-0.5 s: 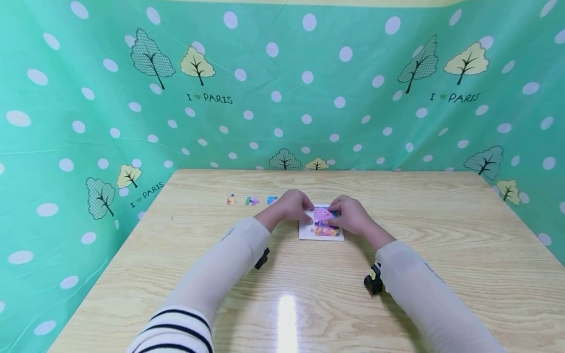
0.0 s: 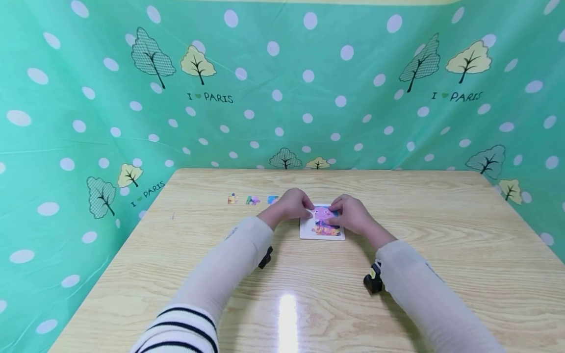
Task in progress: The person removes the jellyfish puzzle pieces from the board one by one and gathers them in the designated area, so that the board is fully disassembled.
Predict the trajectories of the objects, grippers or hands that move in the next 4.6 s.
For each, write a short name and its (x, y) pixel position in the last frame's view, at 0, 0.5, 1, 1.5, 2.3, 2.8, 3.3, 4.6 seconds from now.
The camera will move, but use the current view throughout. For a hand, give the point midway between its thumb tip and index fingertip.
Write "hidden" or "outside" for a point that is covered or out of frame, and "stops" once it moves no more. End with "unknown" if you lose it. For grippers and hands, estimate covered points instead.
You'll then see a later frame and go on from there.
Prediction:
pink jellyfish face puzzle piece: (321, 212) (323, 209) (321, 206) (317, 202) (303, 202) (289, 203) (273, 205) (229, 208)
left hand: (310, 214) (311, 213) (314, 205) (311, 202) (295, 202) (280, 203) (265, 206) (223, 209)

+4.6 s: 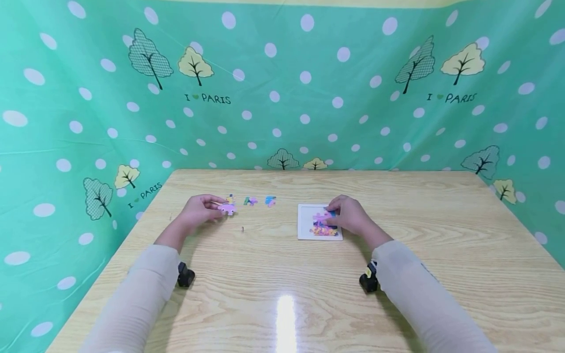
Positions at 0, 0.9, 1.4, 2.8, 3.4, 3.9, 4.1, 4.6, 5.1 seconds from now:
left hand: (220, 209) (220, 212) (237, 209) (287, 211) (301, 215) (307, 220) (308, 219) (312, 223) (315, 225)
right hand: (322, 217) (323, 217) (322, 217) (325, 221) (322, 223) (323, 225) (323, 225) (324, 227) (324, 230)

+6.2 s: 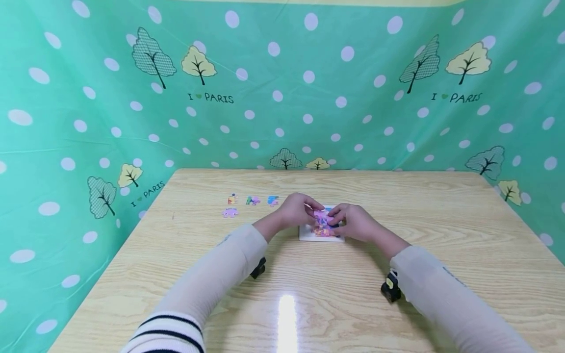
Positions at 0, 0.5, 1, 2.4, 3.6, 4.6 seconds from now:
purple and pink puzzle piece: (321, 218) (310, 218) (300, 224) (265, 216) (250, 211) hidden
left hand: (318, 219) (306, 221) (297, 226) (259, 217) (242, 214) (254, 210)

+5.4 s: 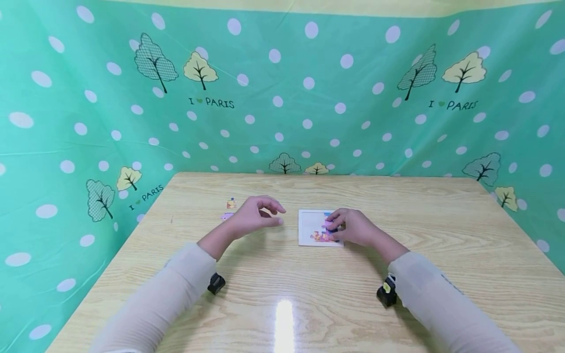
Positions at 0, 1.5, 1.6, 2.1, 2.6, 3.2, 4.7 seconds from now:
orange and pink puzzle piece: (320, 236) (320, 236) (320, 236) (322, 237) (321, 237) (320, 235) (288, 224)
left hand: (279, 218) (317, 239) (318, 239) (319, 239) (320, 239) (318, 236) (285, 225)

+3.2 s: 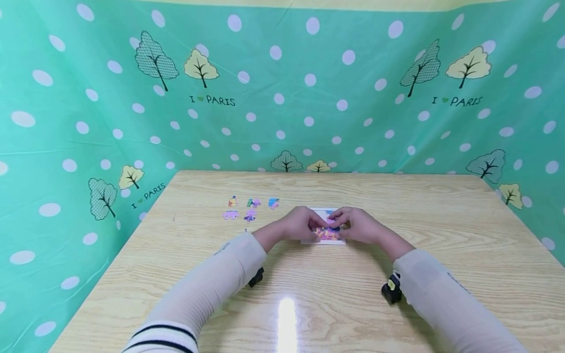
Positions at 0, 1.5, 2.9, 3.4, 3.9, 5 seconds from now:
orange and pink puzzle piece: (321, 233) (290, 223) (270, 216) stops
left hand: (320, 235) (287, 223) (265, 218) (265, 217) (272, 210) (294, 206)

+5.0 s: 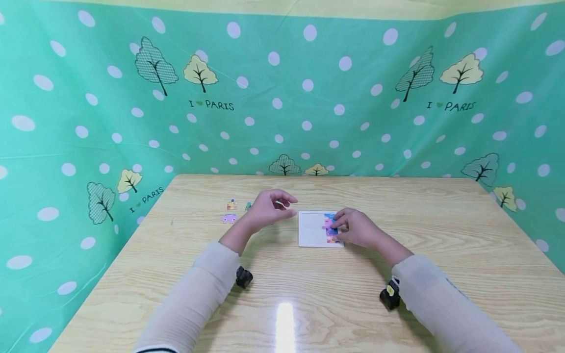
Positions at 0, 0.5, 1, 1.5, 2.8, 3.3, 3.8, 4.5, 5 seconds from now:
blue and pink corner puzzle piece: (329, 218) (329, 218) (329, 218) (330, 218) (331, 218) (323, 214) (317, 213) (307, 217) (298, 215)
left hand: (293, 209) (309, 209) (321, 214) (322, 221) (323, 223) (317, 216) (311, 212) (302, 214) (293, 212)

